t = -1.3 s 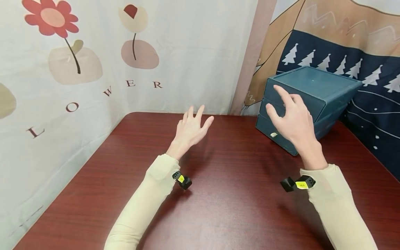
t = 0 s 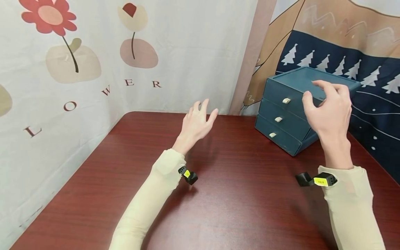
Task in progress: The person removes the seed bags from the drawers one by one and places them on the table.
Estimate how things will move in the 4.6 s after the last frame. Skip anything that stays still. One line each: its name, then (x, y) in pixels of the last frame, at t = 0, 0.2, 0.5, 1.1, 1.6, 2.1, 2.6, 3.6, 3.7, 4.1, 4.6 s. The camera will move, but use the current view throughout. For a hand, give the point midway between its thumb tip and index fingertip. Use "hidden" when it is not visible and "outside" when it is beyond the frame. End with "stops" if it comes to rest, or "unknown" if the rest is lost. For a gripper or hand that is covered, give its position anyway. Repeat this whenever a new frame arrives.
blue three-drawer cabinet: (299, 108) (299, 108) (299, 108) (300, 108) (300, 109) (299, 109) (292, 109) (286, 110) (286, 110) (284, 110) (280, 110)
blue drawer with white pull tab: (288, 101) (288, 101) (288, 101) (289, 101) (291, 103) (291, 105) (286, 104) (283, 105) (283, 105) (281, 105) (279, 106)
left hand: (207, 105) (209, 102) (212, 100) (214, 97) (218, 94) (221, 94) (226, 94) (248, 88) (250, 89) (251, 90) (248, 92)
right hand: (308, 85) (311, 87) (312, 93) (314, 98) (315, 100) (318, 101) (313, 102) (306, 101) (306, 101) (304, 101) (302, 102)

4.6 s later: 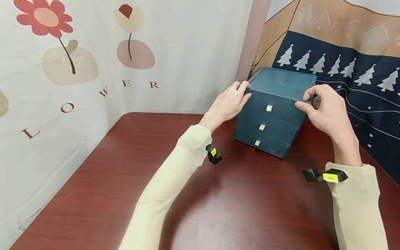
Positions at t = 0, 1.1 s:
blue three-drawer cabinet: (273, 111) (262, 112)
left hand: (245, 92) (235, 97)
right hand: (298, 101) (290, 100)

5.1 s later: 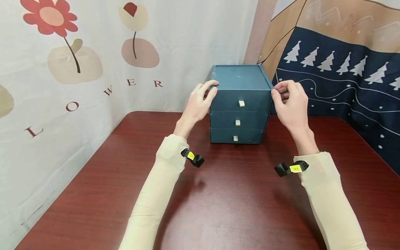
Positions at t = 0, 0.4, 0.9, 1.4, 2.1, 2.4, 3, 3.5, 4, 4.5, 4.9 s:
right hand: (271, 88) (264, 94) (247, 100) (237, 103) (235, 106) (235, 108) (235, 111) (236, 115) (235, 117) (237, 120) (237, 122)

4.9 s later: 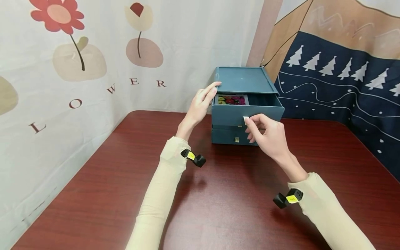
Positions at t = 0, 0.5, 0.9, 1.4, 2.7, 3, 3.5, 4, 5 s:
blue three-drawer cabinet: (242, 104) (242, 103) (242, 102) (243, 100) (243, 96) stops
blue drawer with white pull tab: (246, 110) (247, 112) (247, 113) (247, 115) (248, 119) stops
right hand: (241, 123) (241, 125) (241, 128) (241, 132) (242, 140) (242, 142) (243, 143) (244, 146) (253, 139)

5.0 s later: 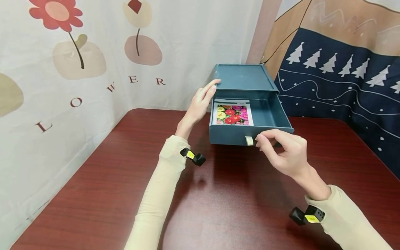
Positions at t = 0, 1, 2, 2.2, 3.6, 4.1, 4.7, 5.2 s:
right hand: (254, 140) (266, 122) (270, 106) (270, 102) (255, 88) (251, 90) (246, 95) (243, 102)

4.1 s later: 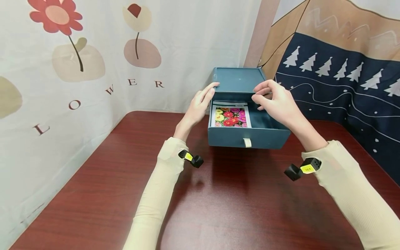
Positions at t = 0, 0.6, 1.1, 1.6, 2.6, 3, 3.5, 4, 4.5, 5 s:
flower-print seed bag: (231, 116) (231, 116) (231, 116) (231, 116) (230, 116) (231, 114) (232, 112) (233, 110) (236, 108) (238, 108)
right hand: (248, 93) (244, 98) (241, 104) (241, 108) (241, 115) (241, 116) (241, 107) (242, 101) (244, 99) (246, 99)

